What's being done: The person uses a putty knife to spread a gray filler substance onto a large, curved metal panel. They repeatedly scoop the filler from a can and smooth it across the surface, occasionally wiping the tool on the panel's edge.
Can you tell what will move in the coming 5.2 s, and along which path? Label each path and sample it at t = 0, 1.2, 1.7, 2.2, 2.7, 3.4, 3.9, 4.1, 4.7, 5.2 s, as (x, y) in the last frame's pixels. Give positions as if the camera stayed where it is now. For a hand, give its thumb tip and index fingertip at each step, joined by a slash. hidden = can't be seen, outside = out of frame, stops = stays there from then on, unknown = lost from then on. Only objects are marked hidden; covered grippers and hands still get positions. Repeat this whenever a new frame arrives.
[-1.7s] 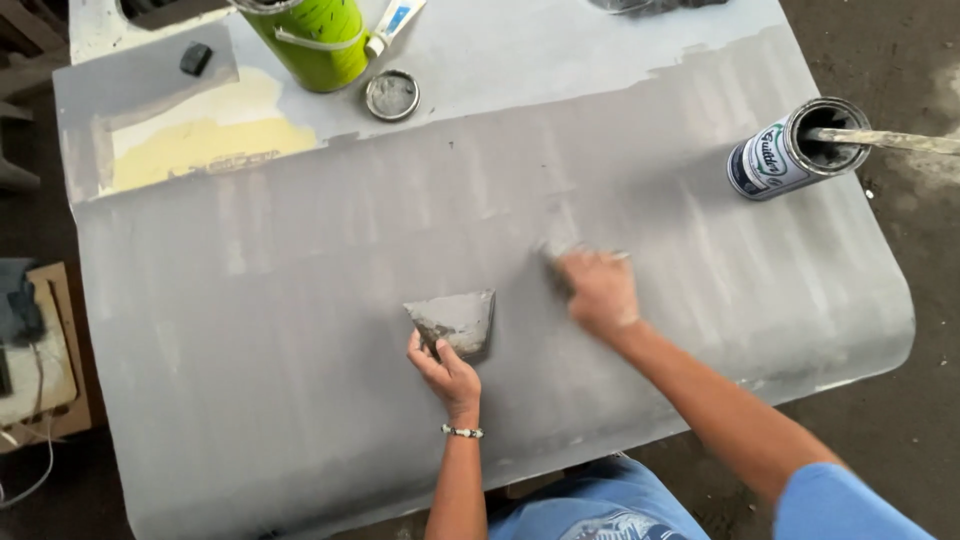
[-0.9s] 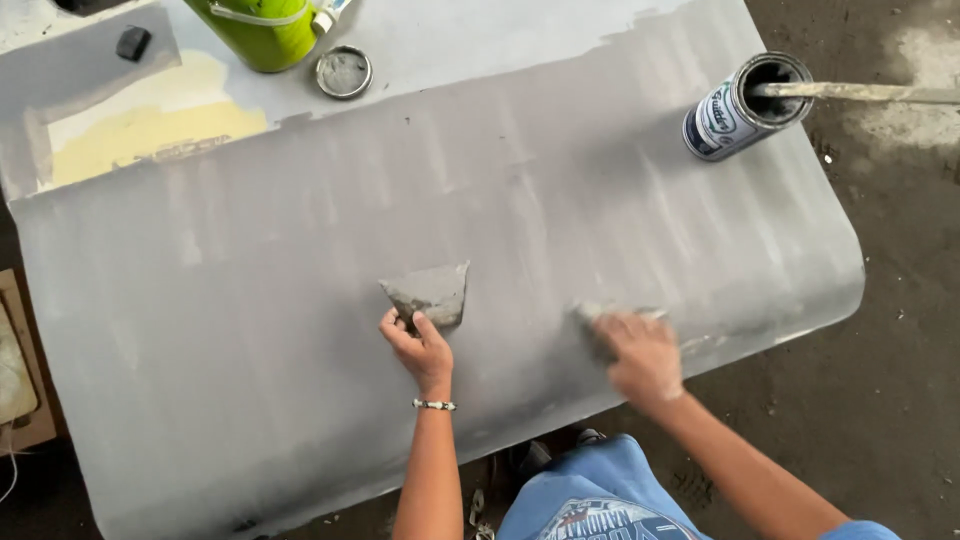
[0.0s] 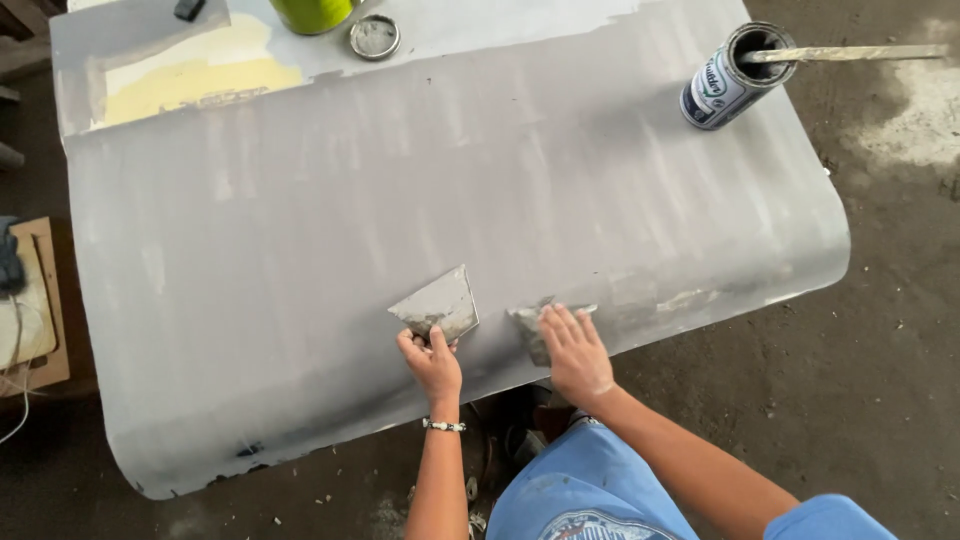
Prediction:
light gray putty scraper: (439, 306) (438, 312) (452, 335) (439, 392) (441, 408) (543, 486) (474, 506) (507, 498) (527, 490) (561, 478)
dark-backed putty scraper: (540, 328) (597, 302) (553, 341) (555, 352) (588, 349) (551, 434) (567, 446) (594, 361) (587, 447) (613, 401)
left hand: (434, 326)/(422, 326) (432, 331)/(420, 330) (447, 356)/(436, 354) (433, 415)/(422, 415) (433, 434)/(426, 431) (516, 460)/(531, 462) (448, 508)/(434, 501) (483, 487)/(473, 476) (494, 485)/(496, 485) (550, 475)/(541, 483)
right hand: (566, 348)/(550, 309) (606, 325)/(594, 280) (565, 366)/(552, 324) (564, 379)/(557, 335) (602, 382)/(604, 337) (554, 403)/(536, 430) (577, 434)/(580, 410) (603, 371)/(602, 352) (603, 450)/(577, 438) (624, 390)/(623, 372)

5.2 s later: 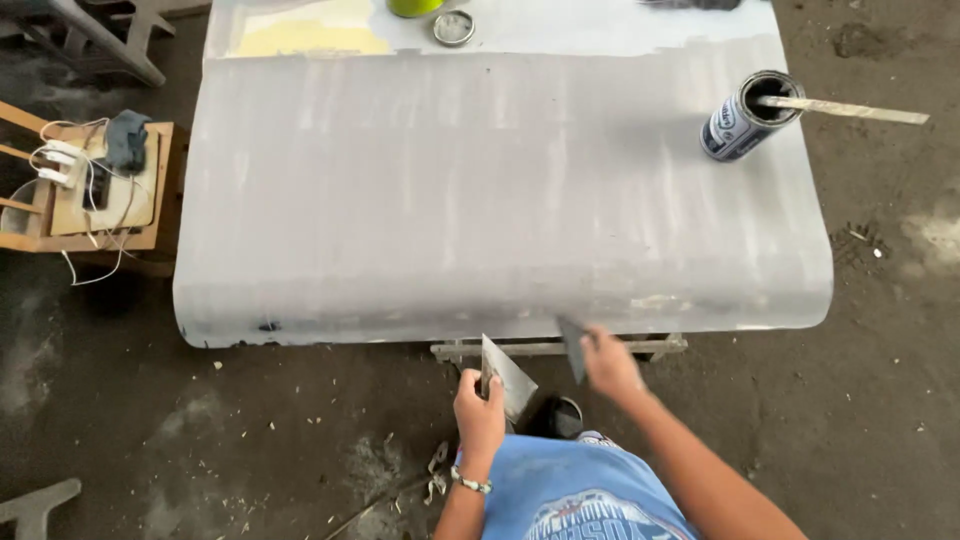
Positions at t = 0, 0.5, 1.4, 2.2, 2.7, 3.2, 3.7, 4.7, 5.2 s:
light gray putty scraper: (506, 380) (485, 347) (476, 310) (495, 343) (536, 368) (542, 420) (501, 446) (553, 266) (510, 231)
dark-backed putty scraper: (574, 345) (569, 294) (569, 279) (568, 324) (581, 392) (565, 400) (490, 410) (545, 244) (508, 212)
left hand: (497, 373)/(488, 380) (472, 344)/(467, 351) (463, 304)/(457, 310) (475, 331)/(473, 343) (520, 363)/(510, 370) (531, 421)/(522, 424) (480, 433)/(485, 436) (531, 255)/(534, 259) (488, 216)/(492, 223)
right hand: (585, 335)/(591, 324) (578, 280)/(597, 281) (580, 263)/(602, 263) (577, 323)/(583, 316) (600, 395)/(595, 372) (572, 397)/(569, 395) (522, 382)/(511, 395) (606, 242)/(641, 212) (742, 194)/(792, 197)

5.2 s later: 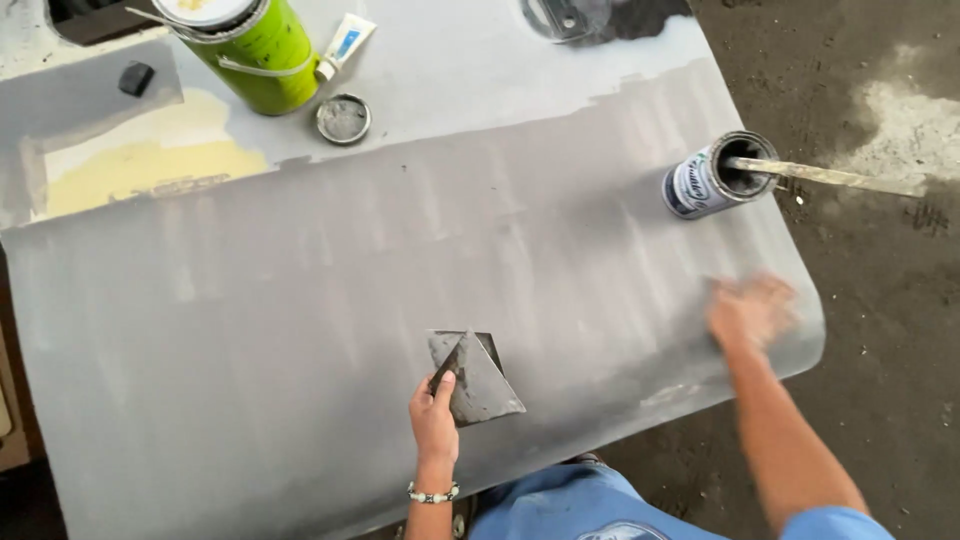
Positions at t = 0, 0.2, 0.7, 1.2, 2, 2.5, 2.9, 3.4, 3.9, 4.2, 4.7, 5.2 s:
light gray putty scraper: (477, 382) (433, 370) (365, 286) (413, 249) (411, 252) (469, 303) (491, 332) (488, 324) (552, 274) (558, 301) (517, 303) (525, 340)
dark-backed putty scraper: (468, 359) (424, 346) (356, 262) (408, 226) (406, 228) (462, 278) (484, 309) (478, 300) (550, 250) (556, 278) (506, 278) (507, 315)
open filler can with stir stick: (717, 175) (717, 175) (717, 175) (717, 175) (717, 175) (688, 160) (543, 169) (362, 206) stops
left hand: (446, 374)/(452, 375) (401, 361)/(407, 357) (334, 276)/(342, 267) (384, 234)/(392, 233) (382, 240)/(388, 241) (442, 286)/(447, 289) (465, 317)/(469, 326) (458, 311)/(465, 316) (528, 257)/(529, 266) (537, 282)/(541, 284) (485, 293)/(485, 289) (491, 331)/(496, 329)
right hand: (718, 279)/(768, 272) (548, 345)/(571, 306) (337, 206)/(347, 162) (598, 234)/(646, 225) (667, 268)/(713, 264) (667, 185)/(704, 153) (518, 220)/(566, 178) (452, 194)/(456, 151) (765, 287)/(810, 296) (612, 347)/(629, 308) (559, 330)/(544, 283) (678, 140)/(710, 116)

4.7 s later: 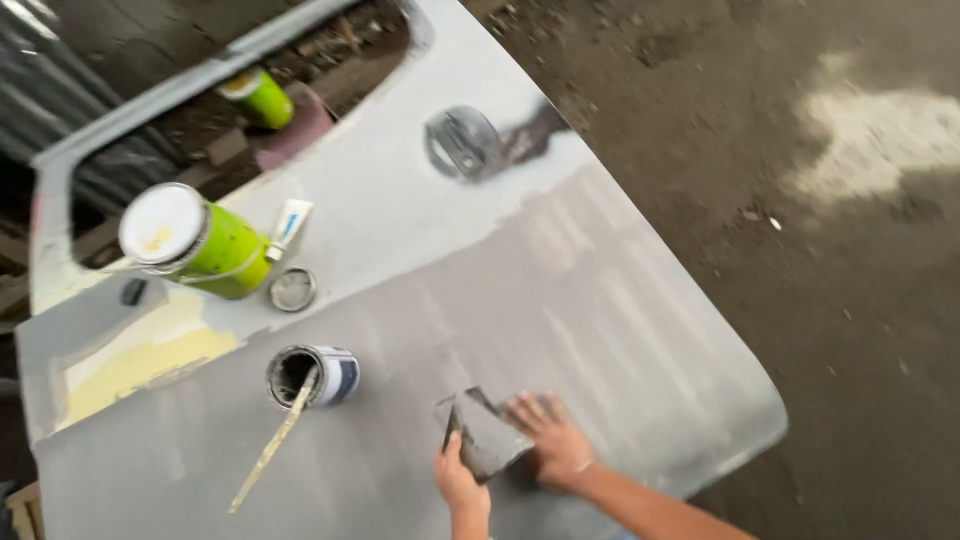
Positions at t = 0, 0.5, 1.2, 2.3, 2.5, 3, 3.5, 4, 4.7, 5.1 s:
light gray putty scraper: (486, 438) (504, 474) outside outside outside outside outside outside outside outside
dark-backed putty scraper: (471, 414) (483, 448) outside outside outside outside outside outside outside outside
left hand: (451, 436)/(454, 429) (467, 471)/(475, 465) outside outside outside outside outside outside outside outside
right hand: (535, 458)/(510, 411) (603, 252)/(628, 223) outside outside outside outside outside outside outside outside

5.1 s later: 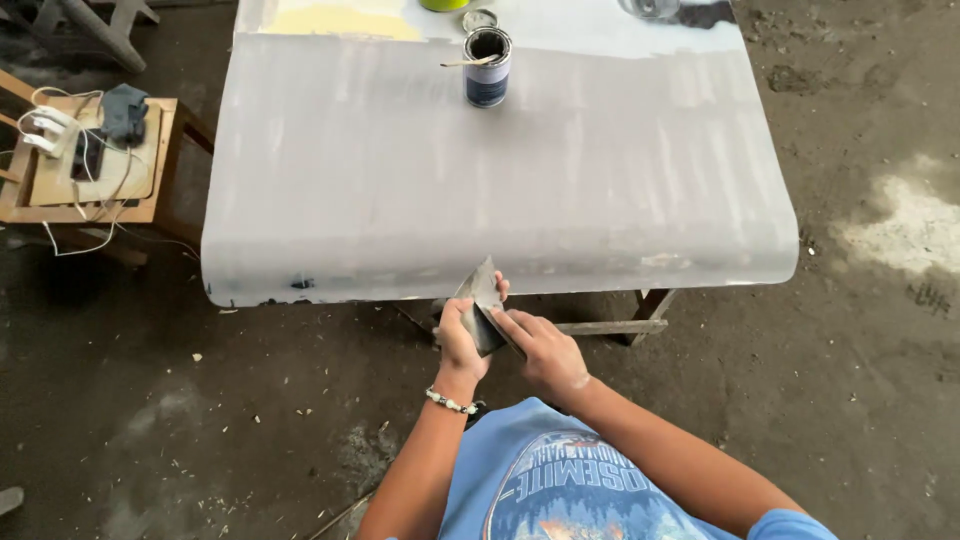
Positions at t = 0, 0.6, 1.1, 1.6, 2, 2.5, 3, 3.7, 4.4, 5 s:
light gray putty scraper: (480, 295) (464, 300) (436, 302) (427, 277) (395, 312) (392, 295) (381, 286) (368, 305) (397, 301) (410, 302)
dark-backed putty scraper: (494, 330) (469, 341) (441, 342) (425, 308) (444, 335) (407, 326) (383, 301) (419, 347) (416, 352) (427, 340)
left hand: (468, 299)/(498, 275) (451, 313)/(480, 286) (423, 318)/(458, 286) (428, 311)/(442, 265) (375, 313)/(414, 274) (385, 318)/(409, 269) (391, 318)/(395, 265) (346, 315)/(359, 263) (381, 317)/(408, 271) (398, 321)/(433, 284)
right hand: (529, 349)/(495, 309) (500, 349)/(474, 310) (478, 353)/(446, 312) (456, 323)/(424, 281) (471, 349)/(434, 315) (441, 331)/(409, 295) (408, 305)/(376, 263) (446, 369)/(413, 332) (442, 361)/(415, 329) (457, 361)/(432, 326)

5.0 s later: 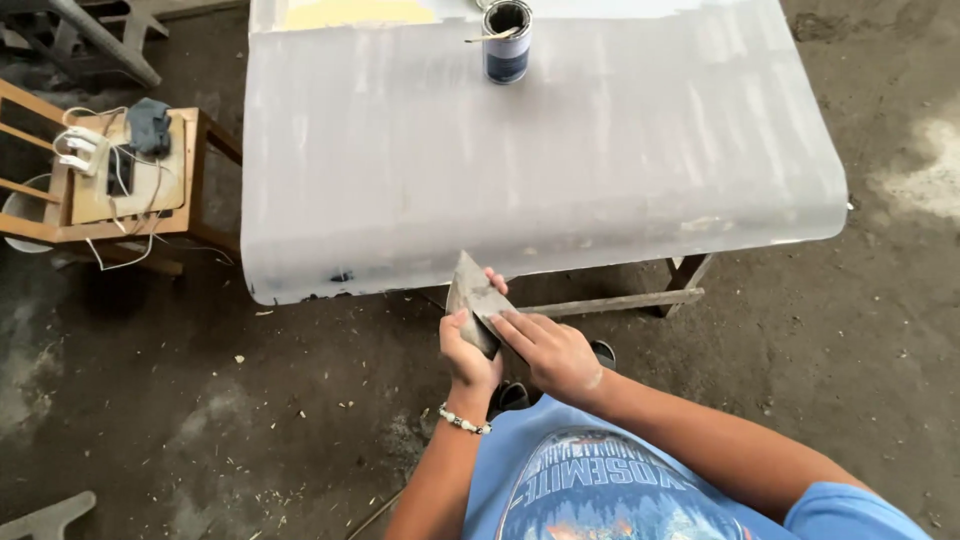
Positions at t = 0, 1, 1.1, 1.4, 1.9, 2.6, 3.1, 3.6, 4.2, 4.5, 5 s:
light gray putty scraper: (471, 293) (477, 320) (476, 313) (481, 317) (502, 313) (511, 369) (523, 351) (519, 335) (457, 290) (515, 306) (533, 311)
dark-backed putty scraper: (492, 328) (505, 335) (486, 373) (490, 375) (491, 346) (513, 305) (551, 328) (543, 326) (578, 305) (543, 292) (558, 300)
left hand: (462, 312)/(491, 273) (464, 303)/(477, 297) (466, 305)/(490, 299) (475, 309)/(499, 303) (500, 324)/(519, 330) (511, 337)/(535, 355) (525, 307)/(542, 325) (522, 290)/(530, 313) (447, 290)/(436, 283) (510, 318)/(500, 323) (505, 322)/(518, 318)
right hand: (524, 347)/(497, 314) (541, 353)/(504, 323) (535, 387)/(481, 366) (526, 402)/(480, 388) (515, 394)/(482, 360) (542, 334)/(515, 309) (540, 291)/(554, 278) (538, 287)/(547, 288) (578, 302)/(583, 283) (548, 297)/(534, 270) (574, 280)/(554, 282)

